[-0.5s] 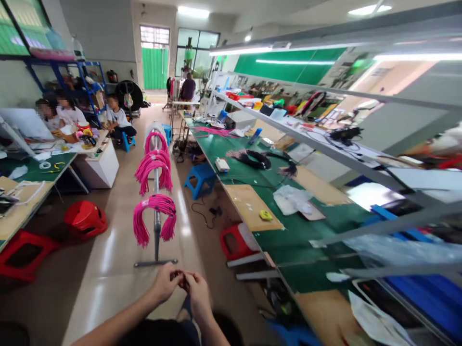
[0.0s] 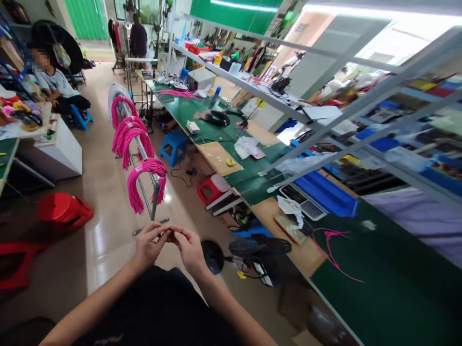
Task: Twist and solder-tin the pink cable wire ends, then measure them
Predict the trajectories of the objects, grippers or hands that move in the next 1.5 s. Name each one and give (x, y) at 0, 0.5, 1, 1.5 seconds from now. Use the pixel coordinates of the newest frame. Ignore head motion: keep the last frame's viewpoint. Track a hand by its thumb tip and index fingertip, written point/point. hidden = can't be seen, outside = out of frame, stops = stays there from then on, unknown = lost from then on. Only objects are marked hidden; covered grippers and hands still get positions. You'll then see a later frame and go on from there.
left hand: (167, 232)/(169, 228) (196, 257)/(196, 267) (207, 270)/(209, 275) (222, 292)/(221, 294)
right hand: (172, 231)/(168, 228) (198, 269)/(193, 256) (222, 294)/(213, 277) (227, 311)/(217, 290)

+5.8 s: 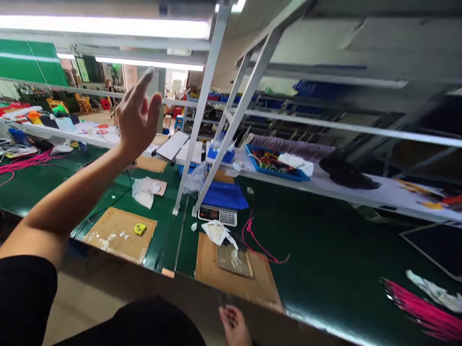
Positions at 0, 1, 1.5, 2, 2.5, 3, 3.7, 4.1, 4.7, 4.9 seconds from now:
small white plastic piece: hidden (125, 240) (125, 240) (125, 240) (123, 236) (124, 235) (124, 236) (124, 235) (122, 229) (124, 228)
small white plastic piece: hidden (111, 240) (111, 240) (111, 240) hidden hidden hidden (102, 228) (114, 158) (124, 140)
left hand: (160, 104)/(148, 88) (180, 319)/(184, 304) (166, 324)/(168, 318) (101, 263)/(99, 264) (115, 242)/(113, 240) (109, 235)/(106, 235) (105, 231)/(104, 231) (104, 225)/(105, 227) (114, 160)/(113, 160) (122, 143)/(123, 142)

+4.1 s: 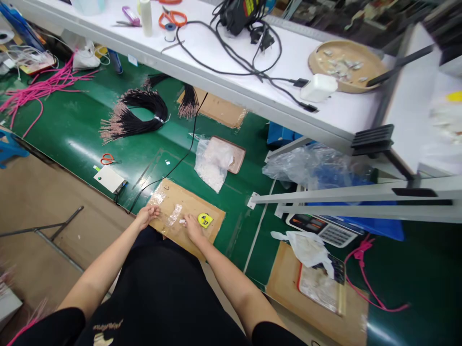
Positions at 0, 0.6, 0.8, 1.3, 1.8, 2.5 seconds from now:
small white plastic piece: (182, 221) (181, 218) (184, 219) (190, 229) (123, 242) hidden
small white plastic piece: (156, 211) (186, 112) (225, 43) (222, 52) hidden hidden
left hand: (158, 206)/(158, 207) (185, 117)/(185, 118) (213, 55)/(222, 54) (203, 86)/(215, 74) (126, 224)/(130, 225) (31, 198)/(38, 196)
right hand: (180, 224)/(182, 221) (178, 215)/(181, 215) (180, 217)/(182, 219) (187, 223)/(186, 228) (125, 230)/(129, 235) (18, 217)/(9, 214)

